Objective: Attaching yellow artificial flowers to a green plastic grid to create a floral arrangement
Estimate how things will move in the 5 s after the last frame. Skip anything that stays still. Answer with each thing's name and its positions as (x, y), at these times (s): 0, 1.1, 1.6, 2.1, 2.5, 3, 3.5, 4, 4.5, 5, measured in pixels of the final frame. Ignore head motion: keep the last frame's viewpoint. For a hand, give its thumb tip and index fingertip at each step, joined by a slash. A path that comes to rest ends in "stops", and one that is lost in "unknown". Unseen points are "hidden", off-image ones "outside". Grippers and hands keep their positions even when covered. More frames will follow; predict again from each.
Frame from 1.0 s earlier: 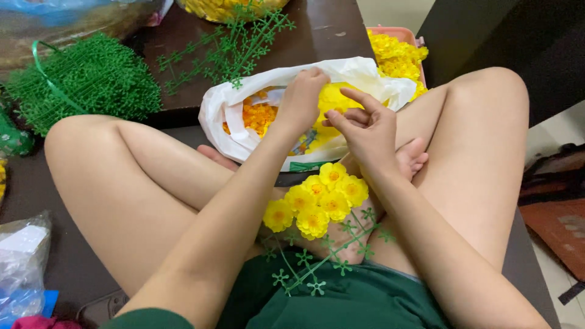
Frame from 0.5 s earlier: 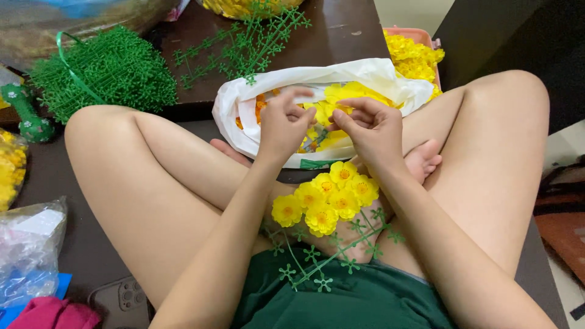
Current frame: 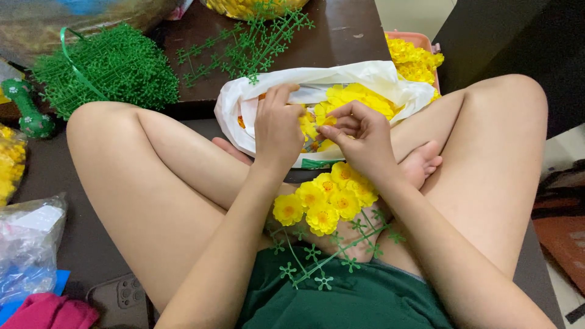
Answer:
single yellow artificial flower: (319, 126) (326, 125) (328, 126) (324, 122) (334, 119) (346, 113) (328, 112) (326, 118) (330, 117) (349, 100)
left hand: (298, 115)/(306, 115) (272, 108)/(269, 98) (301, 106)/(298, 98) (319, 116)/(317, 109) (322, 117)/(328, 110) (328, 108)/(321, 105) (317, 103)/(313, 104) (320, 112)/(318, 109) (323, 115)/(324, 113) (322, 202)/(314, 187)
right hand: (319, 130)/(324, 118) (325, 127)/(330, 116) (325, 131)/(329, 119) (324, 128)/(329, 120) (327, 123)/(341, 101) (338, 118)/(347, 106) (333, 125)/(340, 112) (325, 128)/(328, 121) (326, 127)/(342, 95) (348, 105)/(359, 99)

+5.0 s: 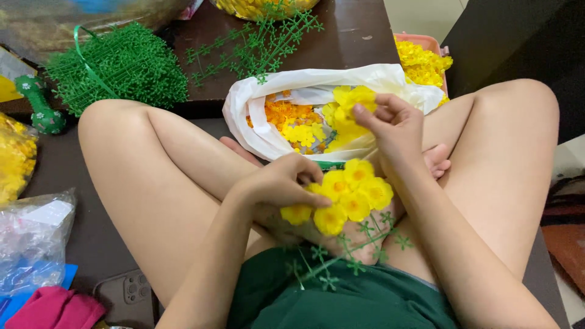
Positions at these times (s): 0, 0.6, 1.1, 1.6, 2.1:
green plastic sprig with yellow flowers: (338, 210) (309, 118) (304, 76) (290, 83) (288, 65)
single yellow artificial flower: (357, 102) (366, 99) (343, 110) (336, 117) (328, 125)
left hand: (328, 204)/(320, 189) (314, 134)/(295, 115) (299, 101)/(298, 100) (311, 107)/(307, 108) (298, 97)/(295, 98)
right hand: (357, 108)/(368, 102) (360, 101)/(370, 92) (341, 116)/(349, 100) (334, 125)/(344, 113) (329, 133)/(336, 124)

